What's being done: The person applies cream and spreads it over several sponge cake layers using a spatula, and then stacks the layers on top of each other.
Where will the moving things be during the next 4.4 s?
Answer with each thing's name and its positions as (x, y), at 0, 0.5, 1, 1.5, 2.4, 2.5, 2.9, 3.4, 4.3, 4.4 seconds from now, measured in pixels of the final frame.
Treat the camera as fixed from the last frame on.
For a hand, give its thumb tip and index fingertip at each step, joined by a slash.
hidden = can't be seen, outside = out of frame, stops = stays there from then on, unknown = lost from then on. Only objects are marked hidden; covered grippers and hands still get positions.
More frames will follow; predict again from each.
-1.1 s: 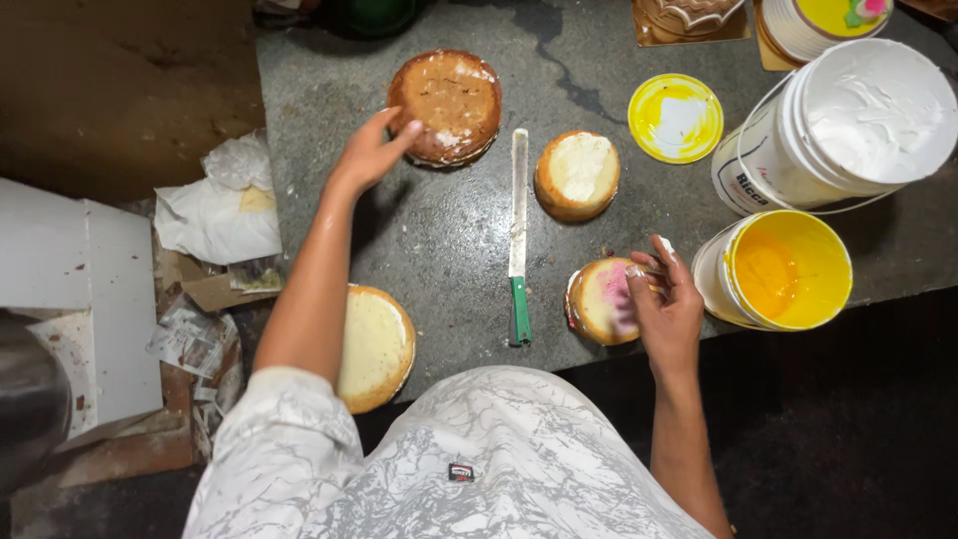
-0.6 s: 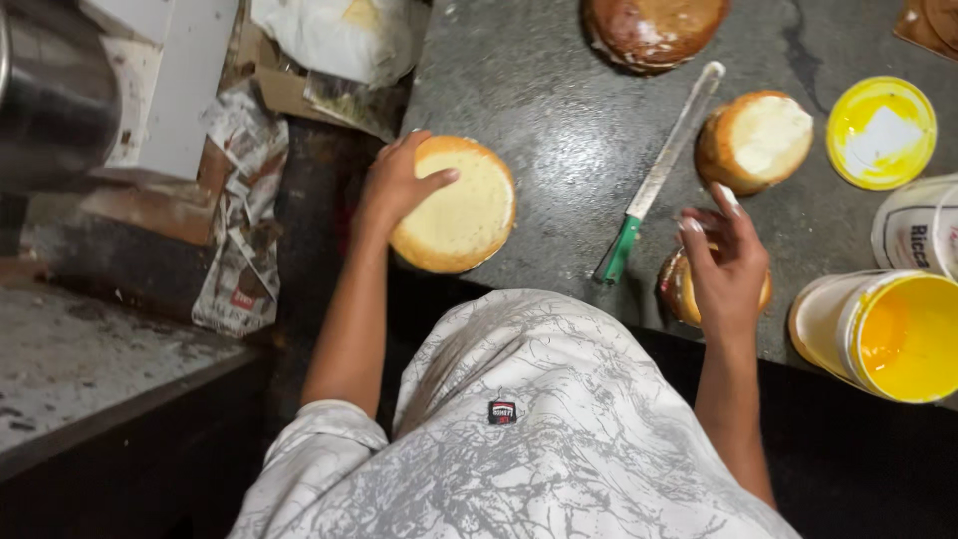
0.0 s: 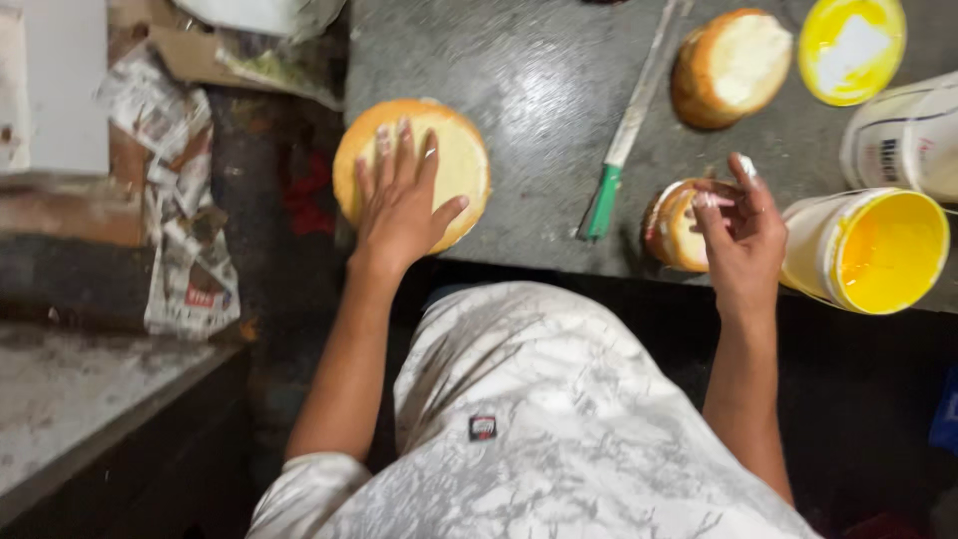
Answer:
small layered cake with pink patch: (689, 225) (689, 225) (672, 231) (675, 239) (432, 0) (493, 6) stops
small sponge layer with white cream smear: (739, 63) (739, 63) (739, 63) (739, 63) (739, 63) (739, 63) (721, 65) (733, 65) (703, 108) (690, 126)
left hand: (467, 200)/(432, 132) (604, 200)/(586, 162) (678, 243)/(630, 184) (691, 246)/(644, 206) outside outside (665, 61)/(621, 46) (682, 32)/(629, 46) (631, 47)/(638, 96) (603, 63)/(630, 113)
right hand: (699, 200)/(730, 158) (783, 225)/(821, 194) (717, 238)/(727, 224) (729, 227)/(709, 216) (778, 97)/(766, 91) (770, 95)/(759, 87) (743, 63)/(732, 63) (742, 70)/(721, 67) (745, 96)/(714, 83) (728, 116)/(698, 104)

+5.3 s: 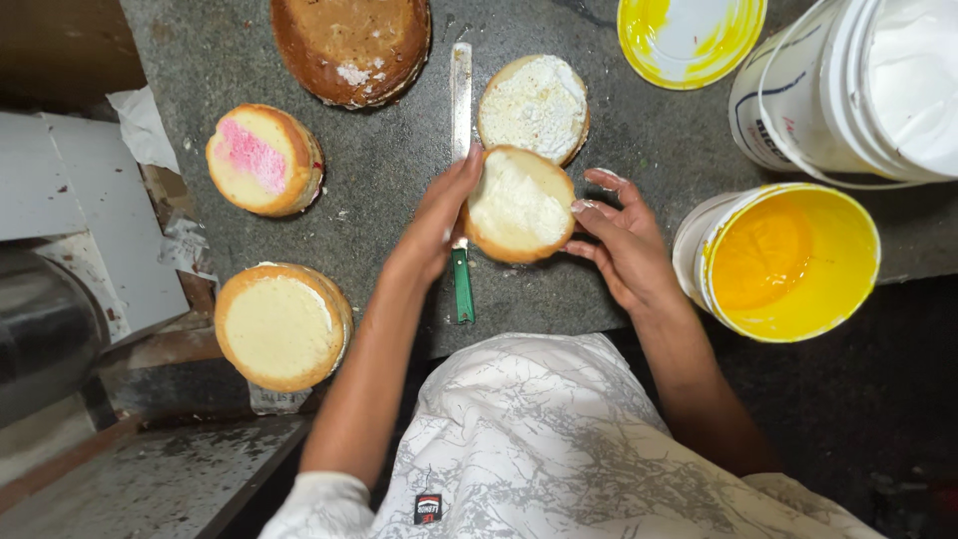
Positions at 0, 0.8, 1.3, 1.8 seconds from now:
small sponge layer with white cream smear: (519, 204) (538, 120) (552, 125) (566, 129)
left hand: (473, 149)/(492, 154) (580, 43)/(547, 56) (535, 139)/(496, 118) (527, 112)/(519, 92)
right hand: (577, 214)/(587, 175) (591, 138)/(628, 102) (588, 114)/(615, 79) (633, 88)/(612, 56)

